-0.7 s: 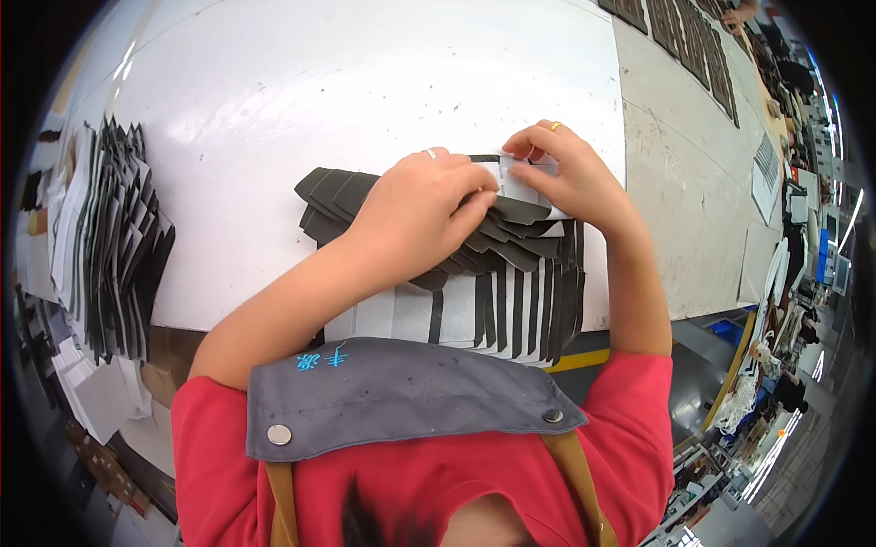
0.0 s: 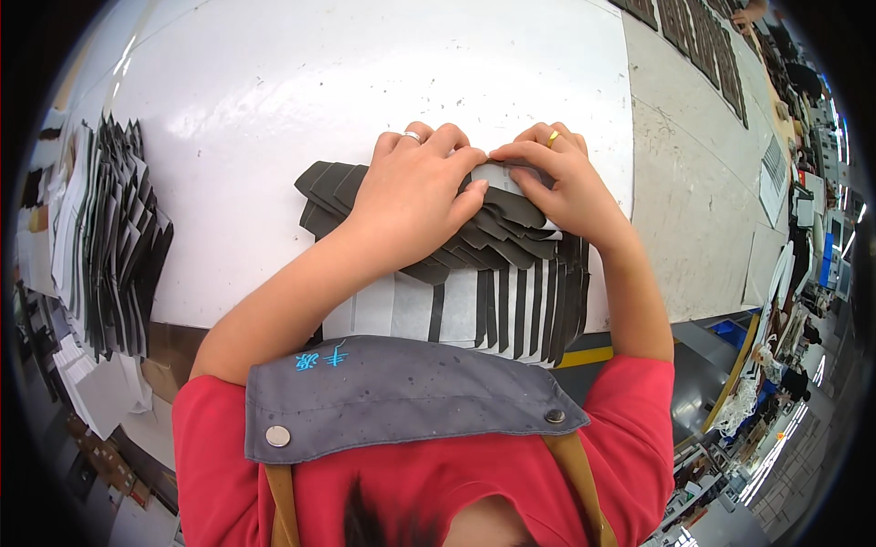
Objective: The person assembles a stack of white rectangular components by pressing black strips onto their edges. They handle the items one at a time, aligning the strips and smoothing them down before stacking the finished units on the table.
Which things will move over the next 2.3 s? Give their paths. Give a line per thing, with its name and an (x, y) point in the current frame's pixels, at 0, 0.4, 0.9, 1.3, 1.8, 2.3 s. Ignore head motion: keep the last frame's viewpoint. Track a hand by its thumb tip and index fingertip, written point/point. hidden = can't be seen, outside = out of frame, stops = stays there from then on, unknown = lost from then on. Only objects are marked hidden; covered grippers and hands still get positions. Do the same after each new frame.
left hand: (474, 184)/(472, 160) (476, 186)/(466, 166) (467, 193)/(456, 165) (463, 195)/(457, 172) (467, 196)/(446, 176) (468, 196)/(445, 175)
right hand: (518, 174)/(499, 162) (520, 178)/(500, 167) (519, 182)/(483, 166) (519, 176)/(486, 160) (515, 180)/(477, 171) (513, 185)/(477, 171)

